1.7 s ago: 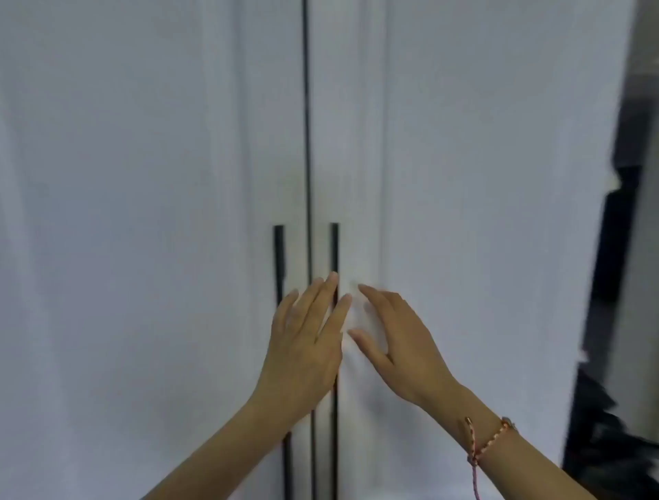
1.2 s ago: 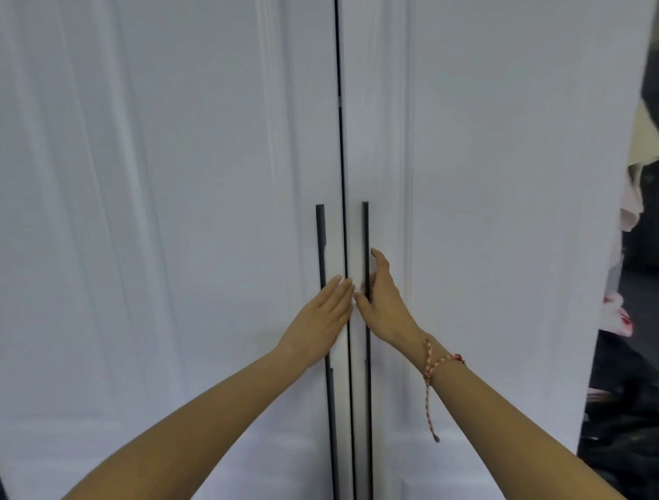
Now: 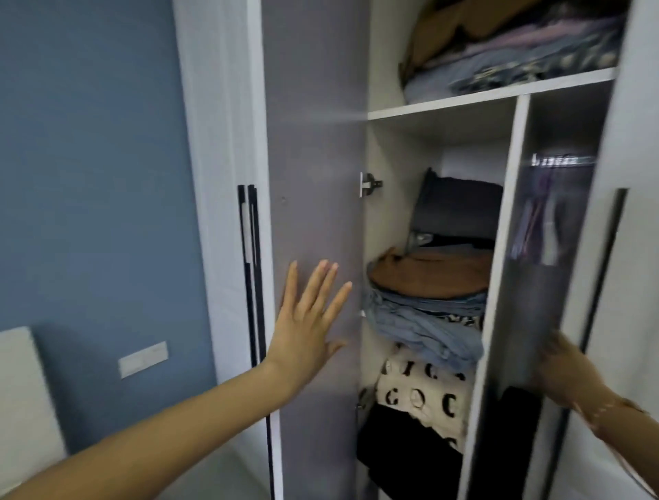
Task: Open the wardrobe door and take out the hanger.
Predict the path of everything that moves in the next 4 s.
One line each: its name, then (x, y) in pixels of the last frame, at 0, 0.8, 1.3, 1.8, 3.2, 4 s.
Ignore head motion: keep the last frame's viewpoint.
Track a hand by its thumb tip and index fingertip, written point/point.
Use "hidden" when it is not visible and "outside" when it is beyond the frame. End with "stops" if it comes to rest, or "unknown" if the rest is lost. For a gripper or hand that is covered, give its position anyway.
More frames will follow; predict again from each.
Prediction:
white wardrobe door with black handle: (314, 242) (297, 243) (297, 243) (297, 243) (297, 243) hidden
white wardrobe door with black handle: (623, 278) outside outside hidden outside outside
pink wire hanger: hidden hidden (588, 216) (588, 216) (588, 216) (574, 210)
left hand: (353, 332)/(352, 274) (595, 391)/(557, 303) outside unknown
right hand: (531, 368)/(547, 378) (507, 410)/(510, 385) unknown

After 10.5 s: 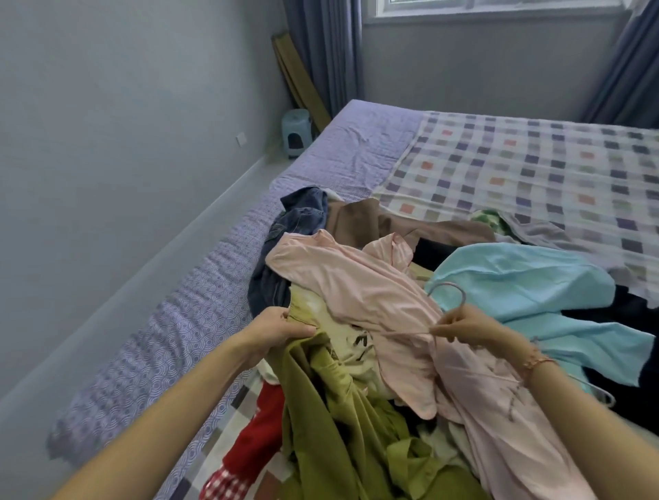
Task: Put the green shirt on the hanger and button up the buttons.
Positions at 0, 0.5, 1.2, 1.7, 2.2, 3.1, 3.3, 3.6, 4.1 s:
pink wire hanger: (468, 348) (455, 419) (426, 435) (346, 438) (294, 397) (240, 83) (235, 177) (231, 210) (287, 235)
olive green button-up shirt: (345, 423) (358, 462) (360, 486) (318, 453) (334, 427) (343, 285) (326, 316) (320, 322) (331, 338)
left hand: (317, 333)/(318, 331) (328, 376)/(327, 376) (397, 426)/(385, 432) (281, 450)/(297, 387) (244, 386)/(239, 376) (103, 52)/(93, 73) (129, 155)/(126, 168) (128, 201)/(120, 206) (192, 222)/(202, 234)
right hand: (426, 327)/(436, 337) (411, 396)/(418, 405) (421, 395)/(415, 388) (363, 473)/(354, 428) (453, 350)/(454, 357) (567, 103)/(554, 122) (561, 163)/(479, 184) (542, 112)/(547, 95) unknown

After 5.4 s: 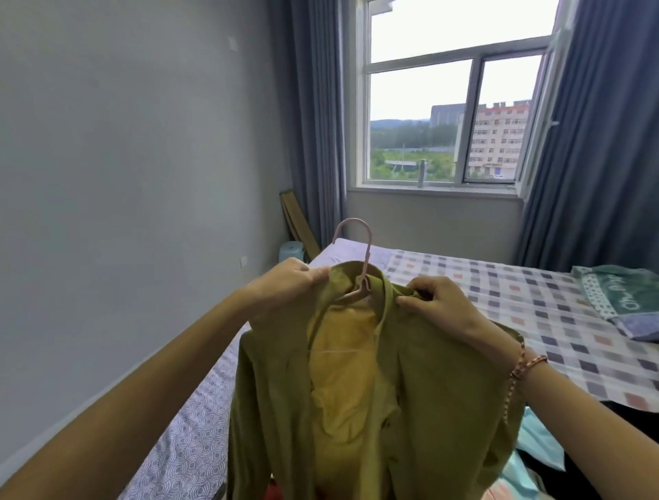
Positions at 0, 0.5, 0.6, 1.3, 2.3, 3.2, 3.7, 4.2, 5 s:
pink wire hanger: (360, 294) (362, 285) (365, 285) (351, 308) (373, 289) (389, 295) (402, 324) (404, 342) (404, 348)
olive green button-up shirt: (360, 392) (350, 389) (348, 390) (352, 400) (367, 396) (385, 386) (394, 403) (394, 417) (397, 430)
left hand: (333, 265)/(328, 289) (336, 271)/(331, 299) (337, 269)/(332, 297) (332, 290)/(331, 313) (314, 317)/(296, 323) (298, 300)/(287, 312) (348, 331)/(342, 338) (361, 350)/(357, 343) (395, 402)/(392, 392)
right hand: (395, 296)/(398, 304) (373, 290)/(391, 295) (377, 301)/(390, 302) (402, 309)/(414, 317) (435, 299)/(455, 317) (495, 313)/(506, 326) (452, 347)/(460, 358) (449, 370)/(454, 369) (410, 402)/(407, 390)

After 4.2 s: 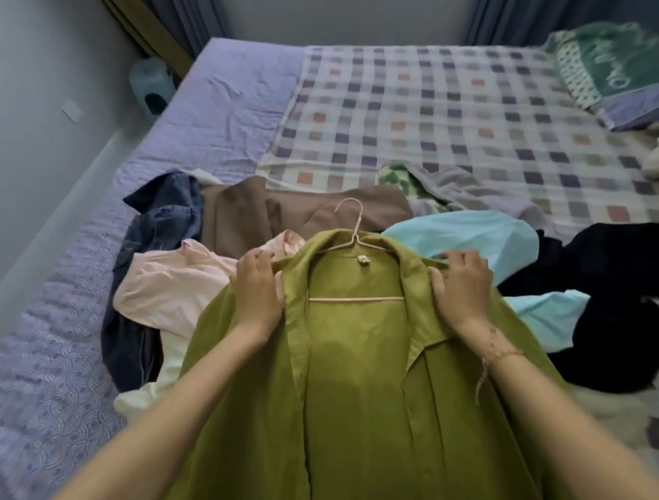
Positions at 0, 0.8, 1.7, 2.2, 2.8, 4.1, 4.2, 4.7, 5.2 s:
olive green button-up shirt: (358, 376) (368, 403) (371, 402) (373, 396) (374, 396) (372, 390) stops
left hand: (280, 273)/(270, 261) (356, 357)/(348, 335) (357, 322)/(357, 330) (351, 322)/(357, 330) (351, 319)/(361, 338) (357, 327)/(357, 326) (355, 326)/(357, 325) (353, 325)/(355, 326) (349, 327)/(352, 329)
right hand: (435, 270)/(441, 264) (381, 350)/(372, 326) (356, 310)/(357, 320) (362, 327)/(363, 336) (365, 322)/(364, 328) (360, 319)/(359, 326) (363, 322)/(362, 327) (362, 319)/(359, 329) (361, 321)/(359, 341)

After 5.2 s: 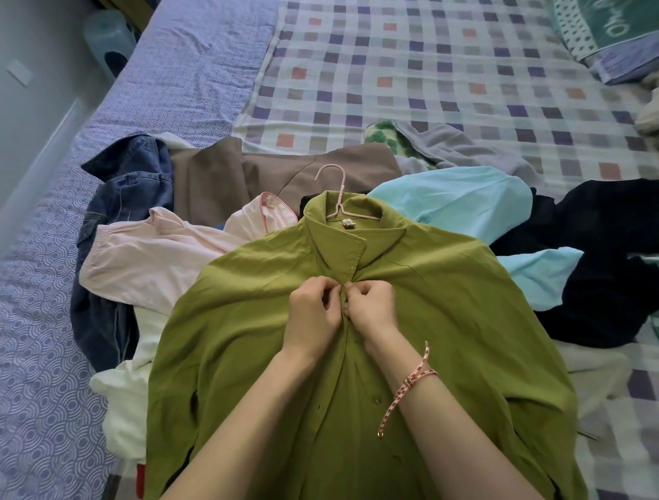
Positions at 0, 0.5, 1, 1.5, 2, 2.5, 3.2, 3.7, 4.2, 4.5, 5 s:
olive green button-up shirt: (355, 354) (359, 358) (355, 354) (356, 353) (362, 370) (359, 385) (363, 416) (365, 416) (363, 420) stops
left hand: (333, 288)/(337, 291) (320, 260)/(330, 289) (323, 265)/(326, 264) (329, 279)/(335, 269) (309, 304)/(310, 306) (323, 348)/(326, 348) (342, 372)/(347, 369) (353, 372)/(359, 377) (353, 375)/(354, 377) (346, 368)/(350, 372) (345, 371)/(347, 379)
right hand: (347, 282)/(345, 302) (350, 294)/(349, 302) (374, 243)/(371, 254) (381, 241)/(376, 259) (418, 316)/(420, 300) (356, 347)/(359, 347) (360, 371)/(357, 369) (362, 377)/(360, 374) (363, 377)/(359, 372) (351, 359)/(358, 367) (362, 369)/(357, 371)

